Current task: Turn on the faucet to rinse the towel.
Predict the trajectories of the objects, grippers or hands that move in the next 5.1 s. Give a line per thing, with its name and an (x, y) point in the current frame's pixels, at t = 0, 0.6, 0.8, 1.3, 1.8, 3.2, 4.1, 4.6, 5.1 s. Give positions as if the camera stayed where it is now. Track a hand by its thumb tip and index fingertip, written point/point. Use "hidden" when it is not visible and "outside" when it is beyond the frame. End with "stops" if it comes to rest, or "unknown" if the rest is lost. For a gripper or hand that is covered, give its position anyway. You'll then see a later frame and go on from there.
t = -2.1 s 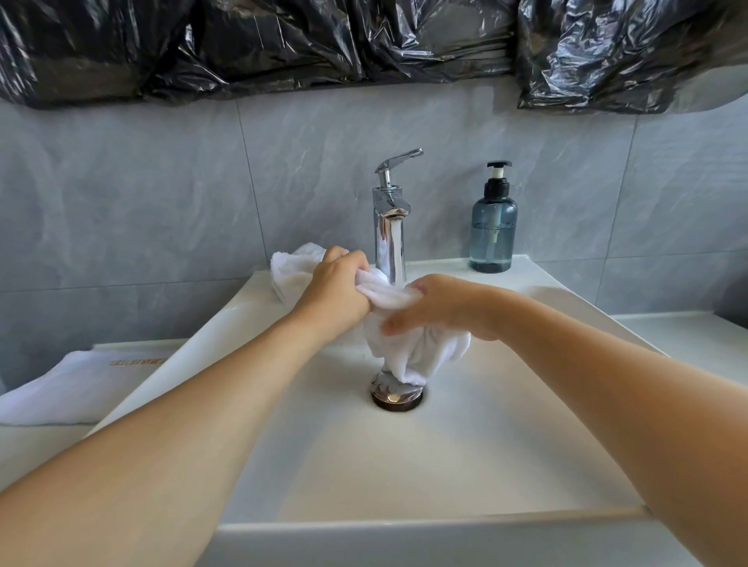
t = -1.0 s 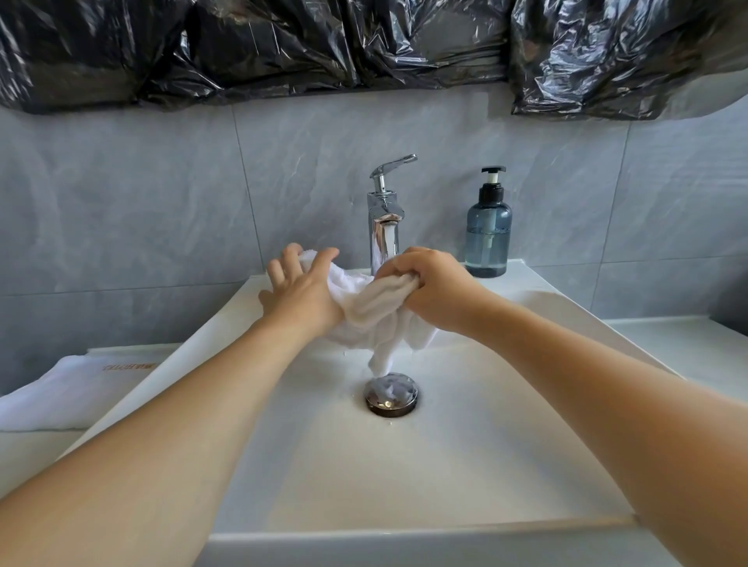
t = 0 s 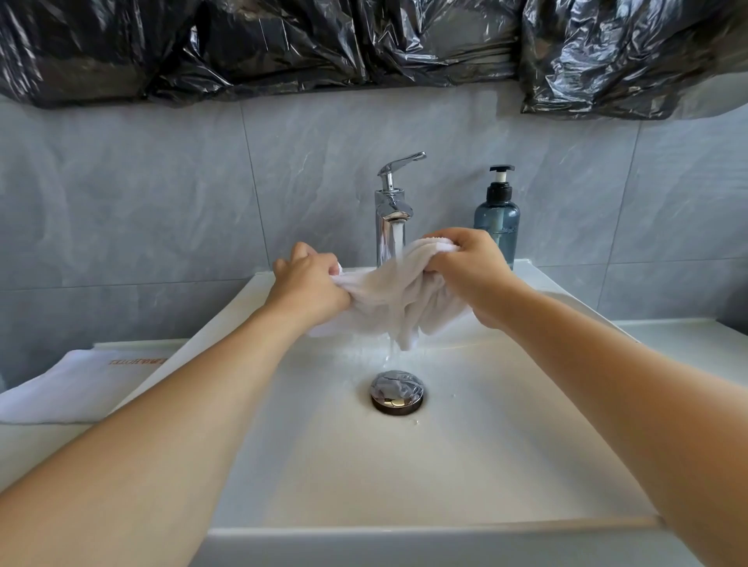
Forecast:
white towel with orange lettering: (397, 292) (413, 283) (415, 284) (414, 333) (415, 289) (422, 276) (416, 290) (418, 283) (400, 285)
left hand: (340, 292)/(337, 284) (371, 286)/(360, 279) (370, 280)/(361, 270) (359, 268)/(363, 257) (381, 273)/(376, 242) (380, 265)/(380, 226) (410, 264)/(391, 250) (400, 246)/(405, 269) (388, 260)/(378, 241)
right hand: (431, 262)/(411, 248) (451, 251)/(432, 243) (444, 257)/(430, 252) (400, 329)/(393, 307) (421, 282)/(424, 254) (442, 249)/(436, 225) (421, 240)/(441, 245) (454, 230)/(449, 235) (428, 232)/(403, 260)

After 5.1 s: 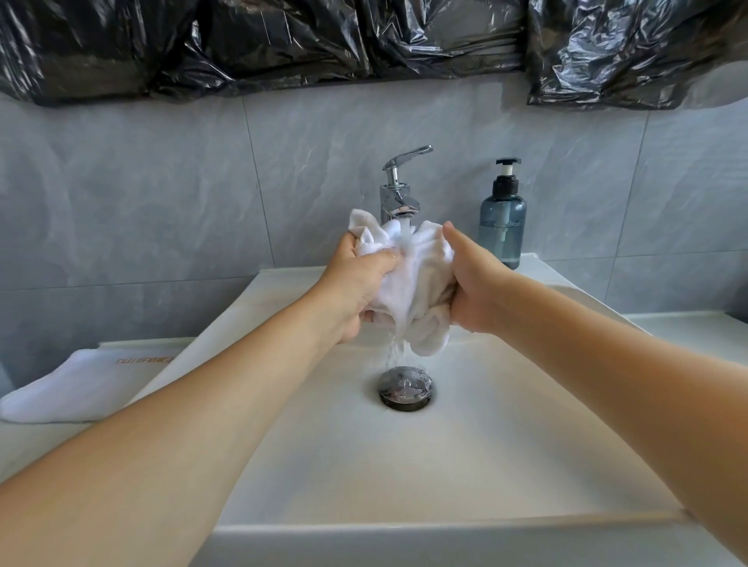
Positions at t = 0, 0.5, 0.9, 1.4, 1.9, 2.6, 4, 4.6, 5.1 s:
white towel with orange lettering: (407, 281) (410, 269) (416, 265) (427, 265) (427, 270) (436, 272) (430, 274) (429, 272) (425, 294)
left hand: (395, 255)/(384, 236) (391, 233)/(406, 235) (386, 251)/(379, 243) (400, 253)/(419, 264) (406, 255)/(402, 269) (410, 281)/(405, 284) (405, 252)/(416, 256) (402, 266)/(406, 253) (394, 298)/(418, 287)
right hand: (435, 226)/(409, 255) (437, 243)/(446, 241) (429, 213)/(432, 244) (454, 241)/(447, 242) (430, 230)/(436, 233) (439, 236)/(432, 234) (449, 239)/(444, 237) (451, 235)/(444, 230) (428, 255)/(437, 253)

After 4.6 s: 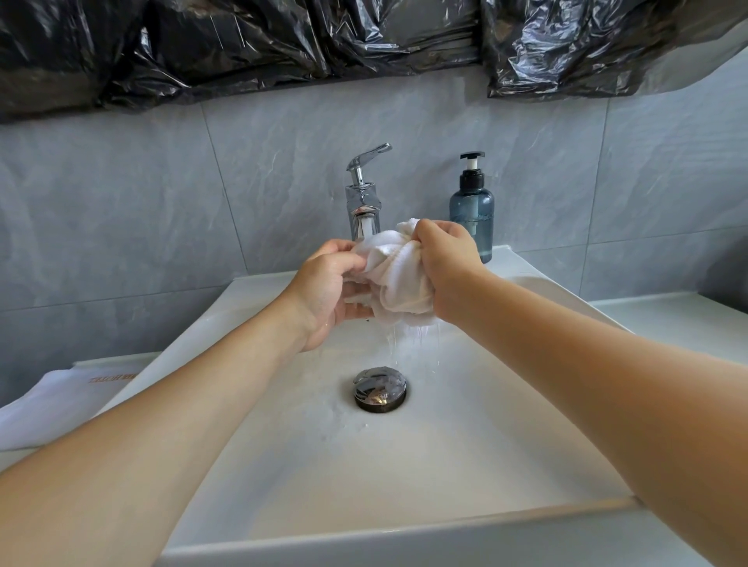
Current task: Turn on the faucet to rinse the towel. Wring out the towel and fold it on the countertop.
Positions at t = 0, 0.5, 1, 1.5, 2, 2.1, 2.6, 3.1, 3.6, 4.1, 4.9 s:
white towel with orange lettering: (395, 271) (389, 293) (394, 297) (394, 297) (506, 329) (545, 358) (558, 392) (558, 392) (558, 392) (544, 402) (436, 331)
left hand: (368, 266)/(370, 253) (358, 300)/(382, 287) (379, 303)/(393, 285) (380, 300)/(394, 286) (478, 327)/(500, 325) (516, 359)/(530, 359) (380, 250)/(396, 247) (335, 174)/(370, 149) (399, 267)/(412, 252) (504, 392)/(470, 374) (289, 142)/(315, 121)
right hand: (416, 232)/(411, 227) (392, 254)/(401, 252) (400, 261)/(394, 255) (397, 259)/(392, 255) (487, 274)/(487, 282) (513, 289)/(504, 310) (499, 259)/(471, 234) (414, 167)/(379, 139) (491, 284)/(481, 266) (523, 303)/(553, 330) (440, 255)/(468, 252)

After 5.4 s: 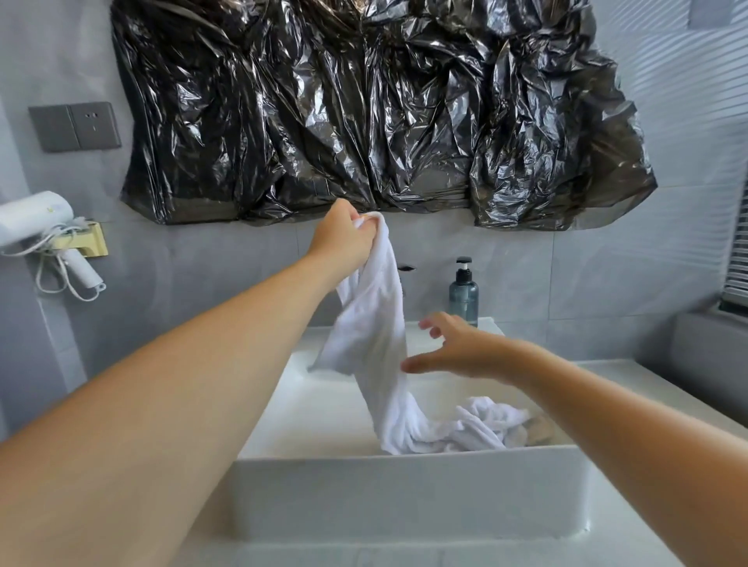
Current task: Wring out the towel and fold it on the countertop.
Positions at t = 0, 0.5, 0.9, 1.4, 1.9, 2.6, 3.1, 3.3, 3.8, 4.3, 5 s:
white towel with orange lettering: (383, 362) (371, 320) (386, 327) (407, 382) (420, 407) (424, 414) (424, 417) (423, 418) (425, 422) (424, 417) (427, 415)
left hand: (369, 218)/(358, 224) (348, 173)/(343, 199) (320, 142)/(312, 165) (374, 284)/(364, 286) (379, 330)/(367, 325) (371, 328)/(371, 315) (369, 331)/(381, 320) (389, 331)/(384, 341) (387, 334)/(402, 334) (385, 330)/(384, 331) (379, 329)/(388, 333)
right hand: (401, 367)/(419, 327) (343, 380)/(394, 296) (410, 278)/(402, 289) (473, 280)/(465, 282) (453, 313)/(450, 327) (445, 330)/(446, 325) (406, 373)/(412, 340) (399, 378)/(411, 341) (394, 385)/(405, 352) (407, 336)/(410, 344) (401, 346)/(408, 341)

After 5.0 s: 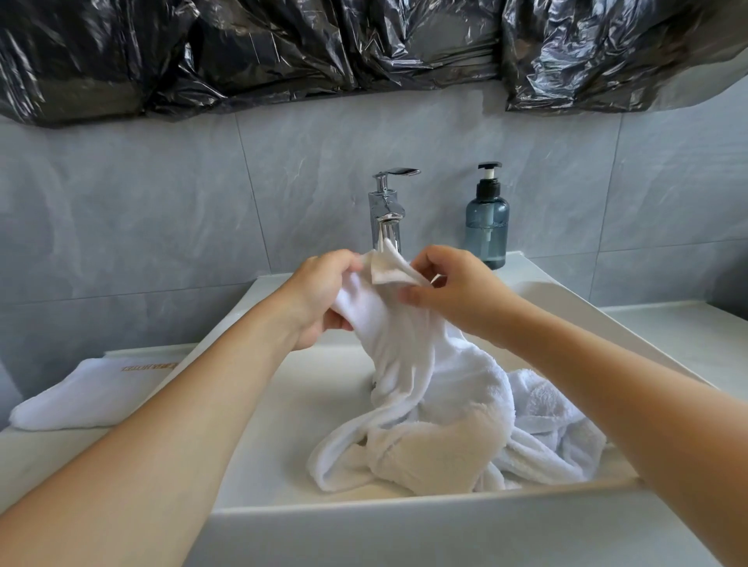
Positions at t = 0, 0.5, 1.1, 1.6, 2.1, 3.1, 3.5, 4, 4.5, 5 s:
white towel with orange lettering: (444, 397) (443, 404) (455, 398) (460, 400) (493, 400) (476, 397) (498, 406) (503, 399) (500, 406) (475, 417)
left hand: (364, 266)/(379, 272) (348, 270)/(356, 256) (374, 300)/(393, 264) (368, 300)/(359, 291) (320, 320)/(356, 279) (322, 256)/(360, 249) (366, 344)/(370, 315) (348, 316)/(372, 255) (353, 287)/(376, 283) (303, 299)/(337, 290)
right hand: (400, 291)/(410, 283) (393, 320)/(405, 275) (412, 326)/(407, 321) (406, 347)/(409, 340) (443, 390)/(459, 381) (355, 361)/(380, 357) (400, 342)/(392, 320) (396, 337)/(388, 335) (387, 372)/(401, 358) (349, 386)/(372, 368)

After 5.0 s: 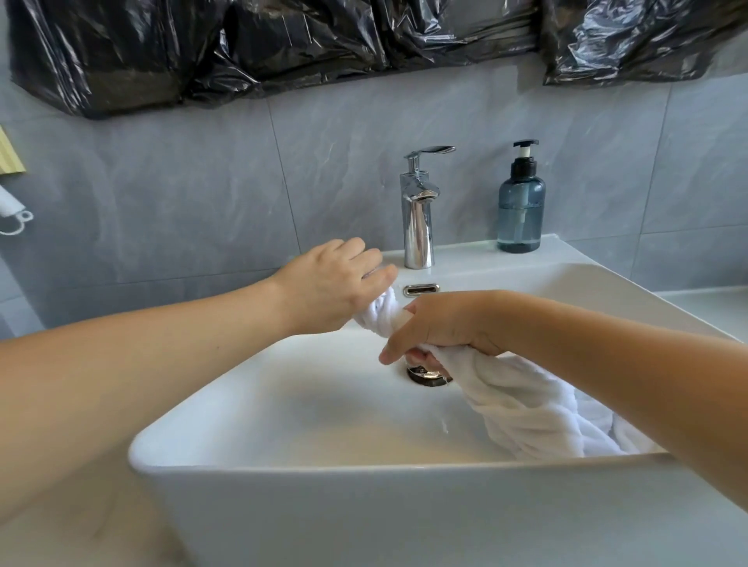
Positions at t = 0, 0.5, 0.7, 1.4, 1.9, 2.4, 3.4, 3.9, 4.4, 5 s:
white towel with orange lettering: (514, 395) (469, 423) (497, 430) (462, 403) (470, 391) (433, 395) (483, 398) (432, 361) (491, 389) (469, 360)
left hand: (338, 279)/(371, 271) (320, 368)/(317, 368) (340, 419)/(325, 407) (346, 387)/(340, 390) (332, 312)/(326, 297) (314, 303)/(319, 282) (359, 408)/(330, 392) (396, 406)/(361, 422) (389, 344)/(397, 302) (346, 338)/(350, 314)
right hand: (386, 363)/(409, 346) (357, 364)/(372, 367) (373, 349)/(368, 348) (377, 316)/(371, 303) (380, 360)/(403, 346) (374, 353)/(366, 366) (435, 329)/(417, 299) (426, 376)/(449, 361) (460, 379)/(463, 374) (472, 369)/(457, 377)

